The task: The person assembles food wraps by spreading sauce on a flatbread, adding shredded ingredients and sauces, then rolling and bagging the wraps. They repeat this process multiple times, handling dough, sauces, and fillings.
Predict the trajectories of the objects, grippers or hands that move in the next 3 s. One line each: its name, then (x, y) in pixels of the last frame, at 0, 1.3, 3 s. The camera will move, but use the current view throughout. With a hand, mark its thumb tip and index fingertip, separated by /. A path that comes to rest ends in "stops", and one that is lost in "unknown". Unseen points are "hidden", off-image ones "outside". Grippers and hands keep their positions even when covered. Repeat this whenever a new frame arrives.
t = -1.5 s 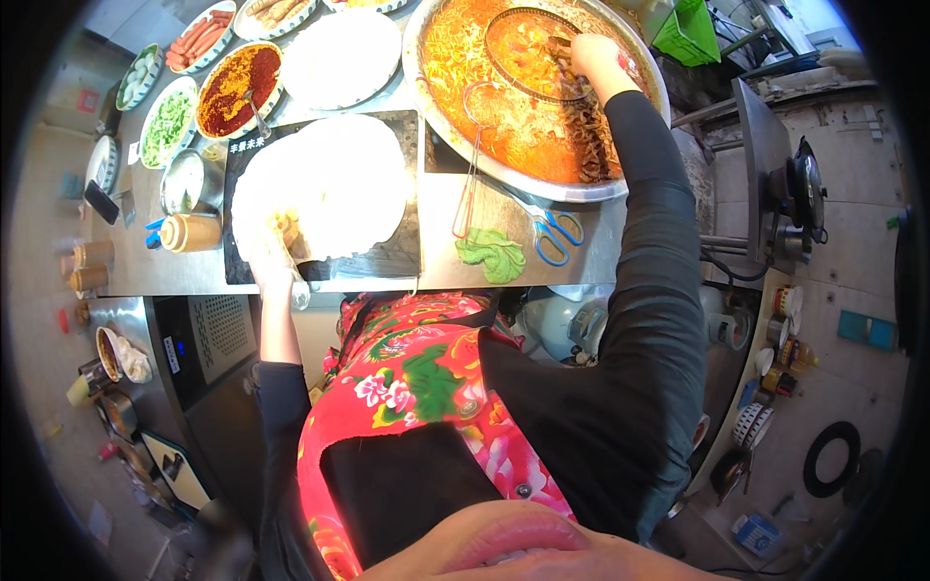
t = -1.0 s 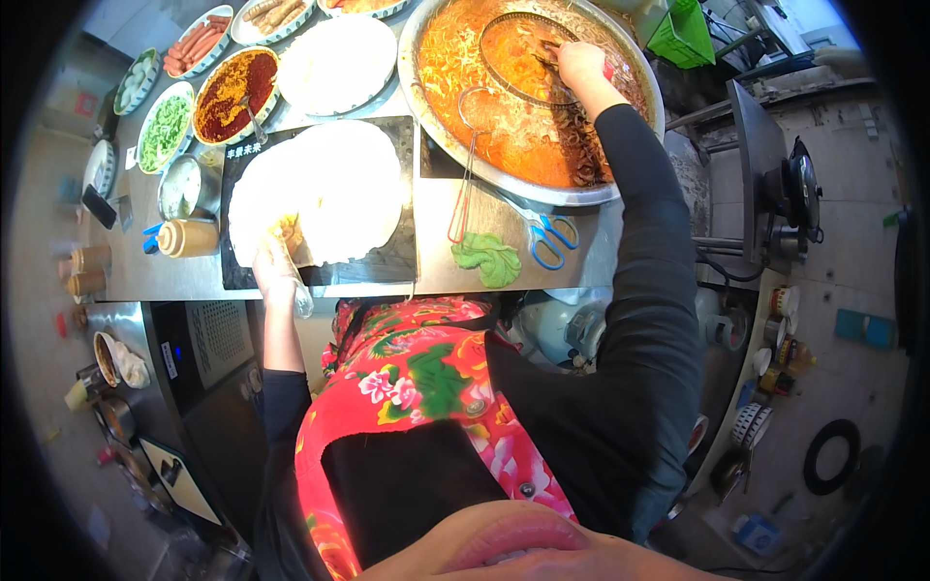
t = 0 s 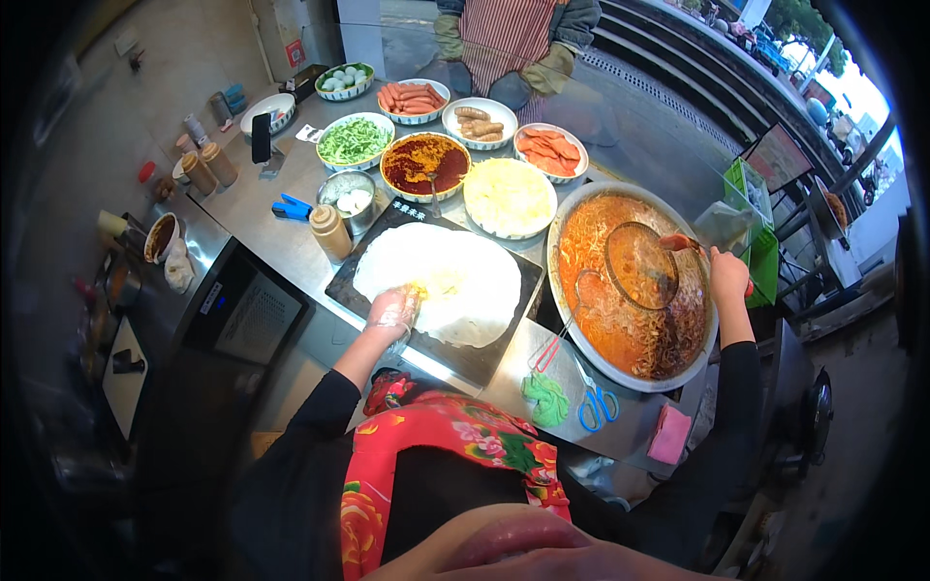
red-handled metal tongs: (702, 251) (685, 270) (663, 259)
piece of braised meat: (674, 243) (656, 260) (627, 249)
yellow wrap filling: (427, 290) (445, 280) (429, 268)
left hand: (416, 292)/(414, 290) (417, 295)/(415, 289) (428, 267)/(430, 250)
right hand: (719, 261)/(718, 257) (703, 282)/(702, 278) (679, 278)/(689, 278)

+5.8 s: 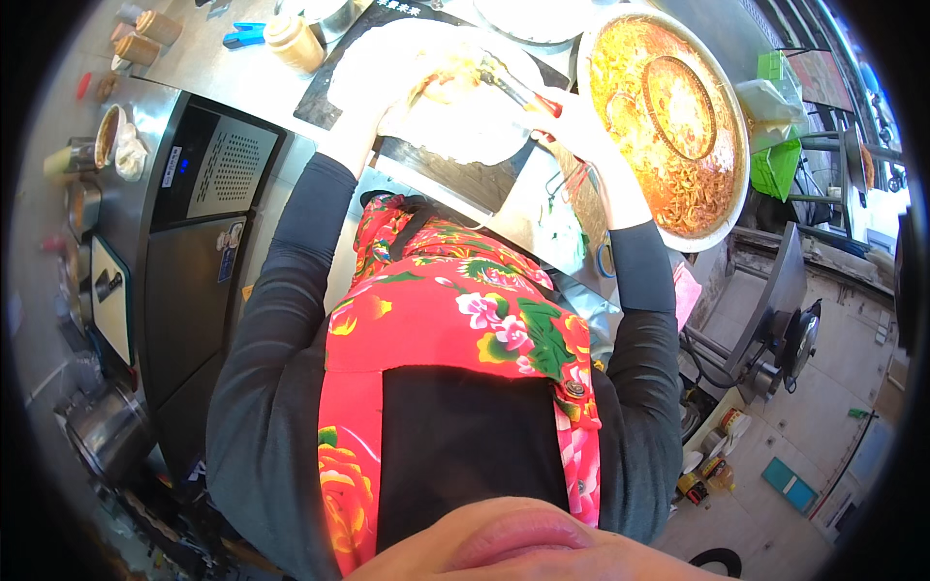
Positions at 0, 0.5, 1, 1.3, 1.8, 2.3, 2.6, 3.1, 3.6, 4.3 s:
red-handled metal tongs: (519, 90) (508, 97) (500, 115) (512, 91) (524, 98) (514, 96) (487, 76) (529, 81) (534, 92) (526, 106)
yellow wrap filling: (459, 71) (451, 81) (458, 95) (451, 88) (465, 78) (459, 89) (455, 92) (456, 71) (460, 78) (463, 88)
right hand: (523, 118)/(523, 100) (516, 128)/(516, 100) (531, 117)/(532, 104) (545, 120)/(545, 98) (537, 129)/(536, 101) (545, 117)/(538, 88) (515, 81)/(503, 53) (549, 111)/(544, 78) (548, 125)/(545, 98) (535, 137)/(534, 108)

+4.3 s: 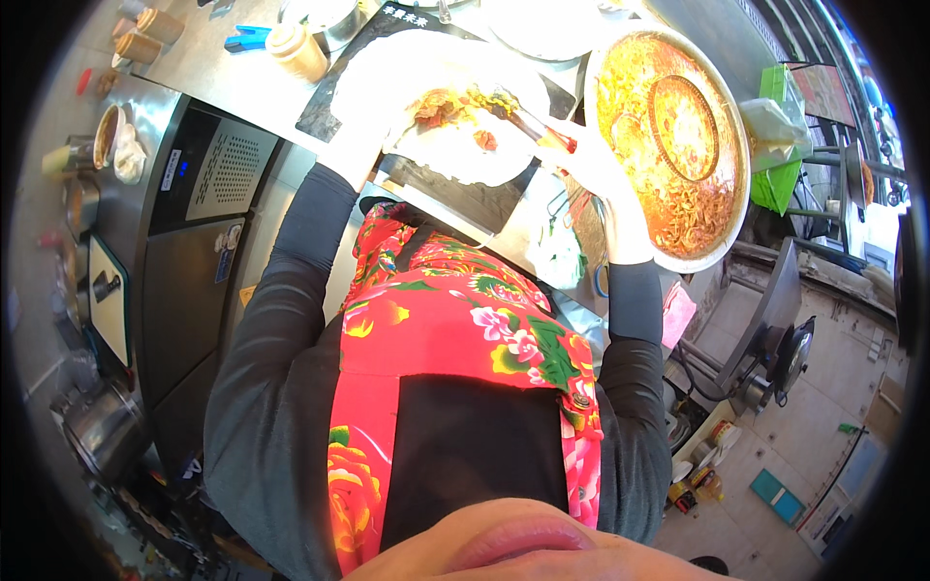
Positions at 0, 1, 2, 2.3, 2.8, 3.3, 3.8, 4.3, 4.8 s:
red-handled metal tongs: (532, 125) (518, 133) (521, 120) (519, 116) outside (551, 35) (551, 35) hidden hidden
right hand: (539, 156)/(539, 125) (525, 167)/(522, 151) (530, 150)/(528, 131) (536, 151)/(541, 118) (544, 16)/(558, 6) (434, 122)/(426, 104) (252, 290)/(229, 286) (165, 303)/(153, 310) (167, 323)/(158, 324)

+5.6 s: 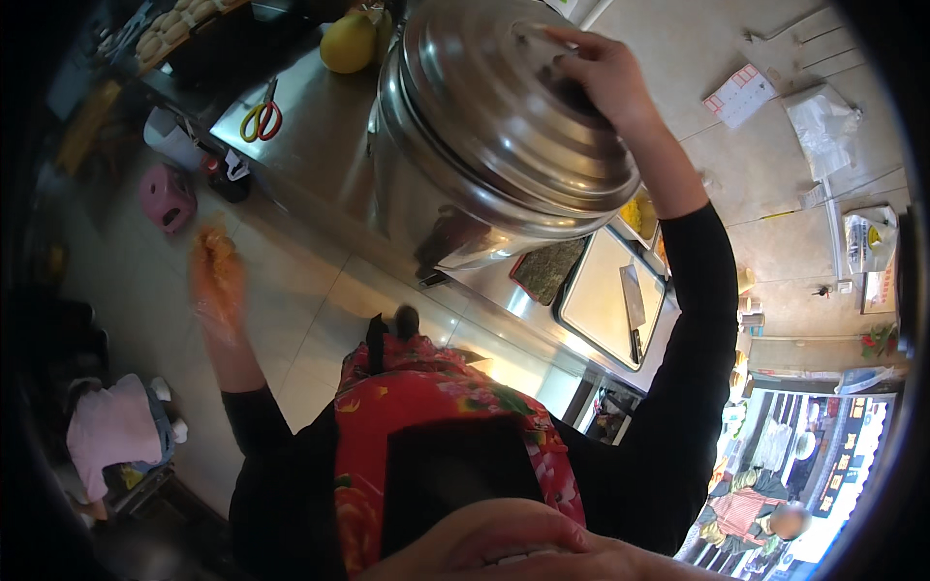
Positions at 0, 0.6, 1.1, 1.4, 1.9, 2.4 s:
large steel pot lid: (519, 102) (715, 127) (733, 157) (708, 156) (655, 105) (513, 97)
left hand: (192, 247)/(202, 225) (421, 94)/(441, 93) (465, 168)/(475, 169) (484, 157)/(488, 159) (524, 116)/(526, 122) (274, 61)/(265, 53)
right hand: (557, 61)/(547, 35) (690, 149)/(691, 138) (677, 187)/(678, 171) (665, 199)/(666, 181) (637, 139)/(631, 113) (558, 61)/(542, 38)

